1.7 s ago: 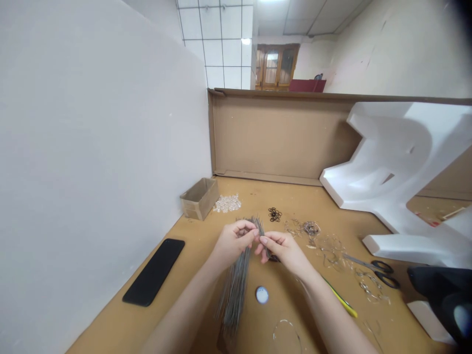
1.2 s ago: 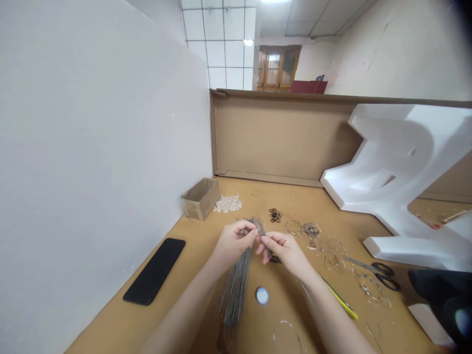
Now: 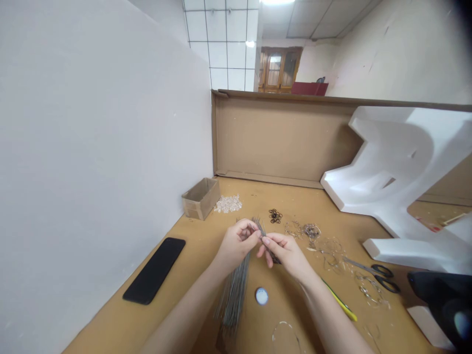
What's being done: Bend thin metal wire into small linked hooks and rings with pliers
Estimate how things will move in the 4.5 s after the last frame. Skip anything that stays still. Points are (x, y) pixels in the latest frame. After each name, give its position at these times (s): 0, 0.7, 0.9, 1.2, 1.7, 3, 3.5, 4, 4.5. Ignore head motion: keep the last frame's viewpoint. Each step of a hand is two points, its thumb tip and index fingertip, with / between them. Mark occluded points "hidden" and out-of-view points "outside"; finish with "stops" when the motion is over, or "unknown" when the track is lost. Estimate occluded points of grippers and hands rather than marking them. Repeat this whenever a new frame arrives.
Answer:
right hand: (264, 238)/(259, 254) (263, 238)/(258, 249) (263, 238)/(257, 252) (264, 236)/(260, 252) (266, 236)/(260, 246) (265, 236)/(258, 243) (265, 237)/(260, 249) (263, 238)/(259, 254) (264, 237)/(255, 245)

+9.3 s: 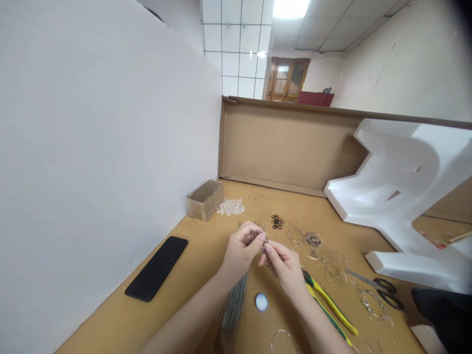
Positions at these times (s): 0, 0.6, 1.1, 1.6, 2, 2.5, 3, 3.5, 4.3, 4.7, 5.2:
bunch of short metal wires: (264, 240) (263, 240) (259, 238) (255, 241) (258, 248) (243, 241) (220, 228) (225, 230) (218, 231) (226, 237) (228, 237)
thin metal wire piece: hidden hidden hidden hidden hidden (258, 235) (284, 227) (290, 224) hidden hidden hidden
large green and yellow pliers: (316, 291) (316, 291) (316, 291) (316, 291) (316, 291) (316, 291) (316, 291) (316, 291) (316, 291) (314, 318) (312, 301)
left hand: (265, 234)/(263, 238) (264, 237)/(262, 239) (262, 238)/(261, 238) (262, 245)/(259, 244) (256, 232)/(263, 244) (236, 213)/(247, 219) (230, 218)/(225, 234) (234, 223)/(232, 238) (227, 222)/(230, 234) (229, 225)/(232, 236) (225, 239)/(225, 236)
right hand: (266, 246)/(256, 255) (267, 245)/(256, 250) (267, 246)/(258, 245) (265, 250)/(255, 252) (262, 251)/(256, 260) (262, 242)/(255, 248) (286, 229)/(279, 229) (289, 226)/(286, 228) (303, 257)/(299, 245) (313, 304)/(313, 278) (320, 308)/(316, 283)

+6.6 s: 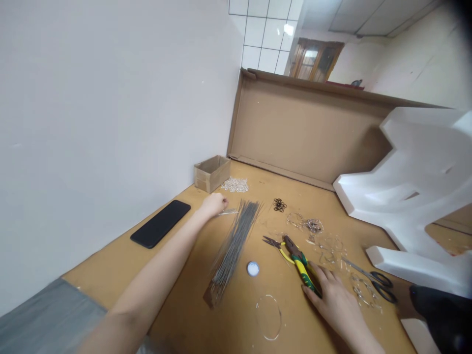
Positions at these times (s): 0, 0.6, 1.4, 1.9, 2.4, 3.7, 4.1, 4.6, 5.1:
thin metal wire piece: hidden (265, 218) (269, 221) (267, 222) (268, 214) (295, 216) (276, 203) (274, 202) (273, 205)
large green and yellow pliers: (301, 265) (320, 263) (319, 268) (374, 311) stops
small yellow needle-nose pliers: (281, 247) (281, 247) (281, 247) (282, 250) (286, 249) (318, 221) (312, 222) (295, 227) (296, 227)
left hand: (227, 205)/(227, 207) (265, 224)/(267, 223) (269, 223)/(271, 224) (269, 222)/(270, 225) (270, 213)/(267, 214) (292, 212)/(290, 211) (290, 207)/(283, 208) (285, 202)/(277, 203) (288, 205)/(279, 206)
right hand: (310, 284)/(311, 263) (318, 276)/(315, 261) (324, 279)/(328, 263) (290, 265)/(286, 246) (294, 264)/(289, 249) (307, 221)/(305, 227) (305, 223)/(297, 217) (292, 229)/(282, 231) (293, 226)/(284, 232)

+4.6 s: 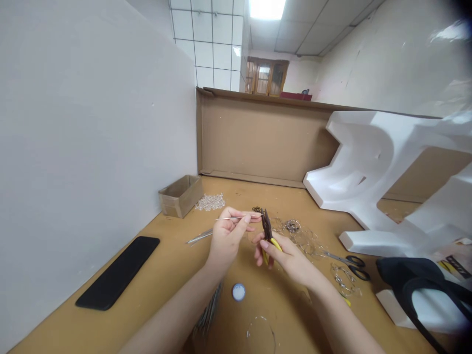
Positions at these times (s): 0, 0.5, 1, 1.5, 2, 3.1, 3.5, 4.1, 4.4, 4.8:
thin metal wire piece: (240, 218) (240, 222) (243, 221) (239, 216) (239, 216) (230, 213) (231, 210) (239, 211) (243, 213) (243, 215)
small yellow needle-nose pliers: (268, 237) (268, 235) (267, 236) (261, 239) (264, 237) (243, 219) (243, 216) (257, 243) (260, 237) (258, 238)
left hand: (250, 216)/(243, 218) (254, 218)/(246, 221) (254, 218)/(245, 221) (248, 214)/(241, 217) (248, 214)/(242, 217) (231, 211)/(228, 213) (232, 209)/(229, 211) (240, 208)/(235, 211) (245, 211)/(241, 213) (246, 213)/(243, 214)
right hand: (262, 241)/(255, 245) (263, 239)/(257, 245) (263, 238)/(256, 244) (261, 241)/(256, 248) (263, 239)/(261, 249) (262, 220)/(257, 209) (261, 220)/(254, 205) (270, 245)/(257, 246) stops

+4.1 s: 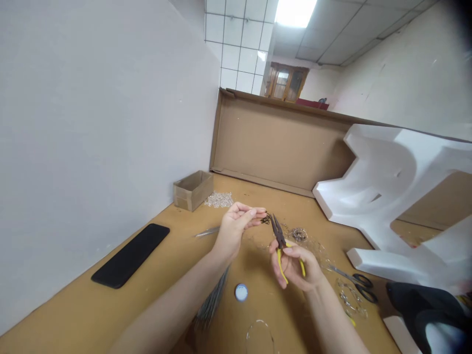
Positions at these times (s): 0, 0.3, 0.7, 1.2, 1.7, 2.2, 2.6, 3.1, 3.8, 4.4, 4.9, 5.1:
thin metal wire piece: (255, 212) (258, 214) (258, 217) (255, 216) (247, 217) (251, 218) (253, 216) (246, 209) (277, 243) (278, 241) (277, 236) (275, 242)
small yellow needle-nose pliers: (282, 246) (282, 244) (282, 244) (281, 242) (280, 241) (277, 241) (276, 240) (271, 247) (297, 235) (300, 234) (299, 236) (292, 243)
left hand: (256, 209)/(250, 211) (261, 213)/(256, 214) (262, 215)/(257, 216) (262, 215)/(256, 216) (262, 216)/(256, 218) (261, 218)/(253, 219) (262, 217)/(258, 216) (249, 205)/(249, 202) (274, 248)/(278, 252) (271, 242)/(275, 248) (267, 236)/(270, 242) (267, 239)/(267, 247)
right hand: (282, 250)/(269, 249) (282, 249)/(271, 249) (282, 249)/(270, 249) (280, 248)/(270, 249) (277, 246)/(269, 247) (273, 245)/(264, 242) (272, 245)/(263, 240) (274, 254)/(259, 252) (282, 238)/(283, 241) (286, 235)/(287, 241) (285, 237)/(287, 242) (286, 245)/(283, 250)

